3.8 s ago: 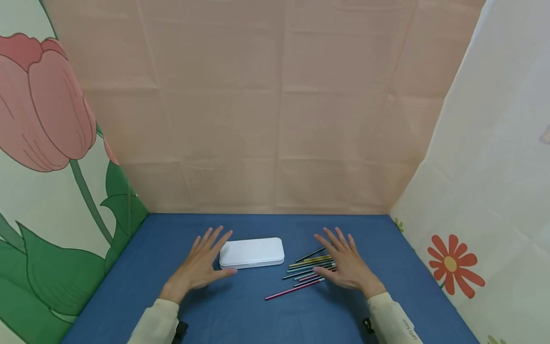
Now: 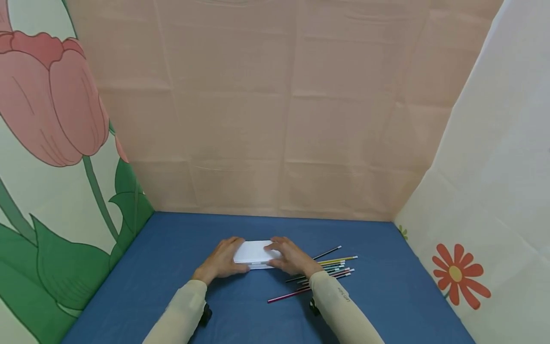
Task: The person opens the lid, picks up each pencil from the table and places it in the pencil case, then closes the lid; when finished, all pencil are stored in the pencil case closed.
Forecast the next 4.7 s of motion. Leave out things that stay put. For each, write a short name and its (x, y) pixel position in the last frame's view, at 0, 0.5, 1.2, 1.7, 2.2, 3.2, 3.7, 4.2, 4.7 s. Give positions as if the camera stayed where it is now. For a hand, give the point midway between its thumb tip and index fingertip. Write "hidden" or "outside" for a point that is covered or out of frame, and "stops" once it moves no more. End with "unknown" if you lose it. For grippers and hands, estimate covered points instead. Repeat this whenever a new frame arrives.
left hand: (244, 254) (232, 253) (229, 253) stops
right hand: (263, 256) (263, 254) (269, 237) (279, 229) (277, 231) (269, 247) (270, 248) (280, 253) (295, 272)

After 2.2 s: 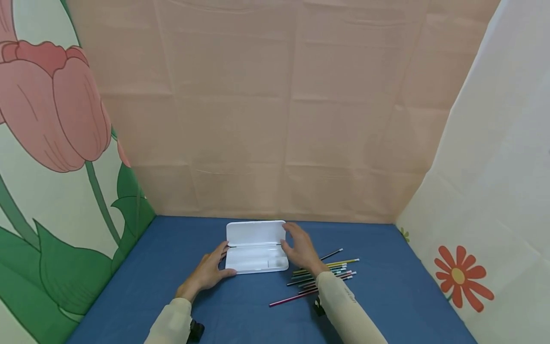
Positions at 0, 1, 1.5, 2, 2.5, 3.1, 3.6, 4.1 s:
right hand: (278, 234) (271, 250) (271, 251) (281, 256) (296, 275) (310, 293) (311, 295) (312, 297)

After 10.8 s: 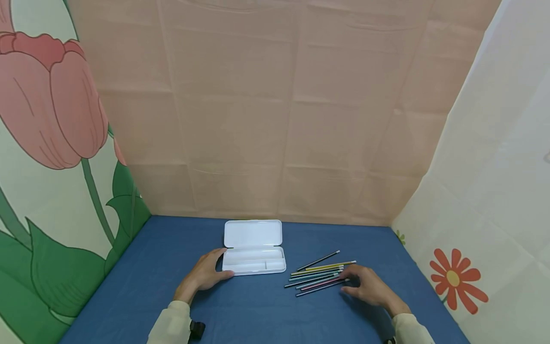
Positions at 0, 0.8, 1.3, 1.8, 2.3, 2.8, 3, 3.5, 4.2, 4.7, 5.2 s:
blue pencil: (321, 288) (320, 293) (320, 292) (318, 283) (310, 269) (295, 259) (289, 256) (276, 253) (258, 252) (251, 254) (249, 256)
right hand: (335, 285) (335, 291) (336, 291) (336, 284) (328, 271) (313, 262) (307, 258) (294, 254) (275, 252) (267, 253) (265, 254)

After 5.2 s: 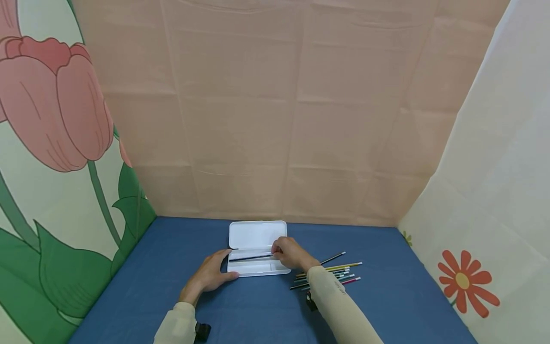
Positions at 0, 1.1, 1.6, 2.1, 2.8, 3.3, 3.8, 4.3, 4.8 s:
right hand: (270, 256) (269, 258) (271, 256) (286, 260) (309, 272) (331, 279) (340, 286) (342, 289) (343, 290)

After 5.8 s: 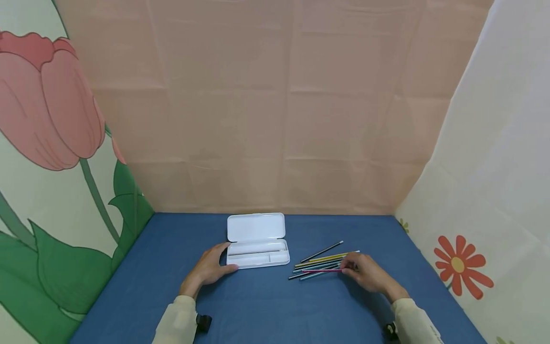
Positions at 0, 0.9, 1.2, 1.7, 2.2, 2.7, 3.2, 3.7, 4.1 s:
red pencil: (326, 270) (310, 256) (302, 252) (288, 246) (274, 245) (264, 245) (257, 247) (252, 248) (251, 250)
right hand: (337, 271) (323, 258) (315, 254) (302, 248) (287, 246) (277, 245) (271, 246) (264, 248) (263, 249)

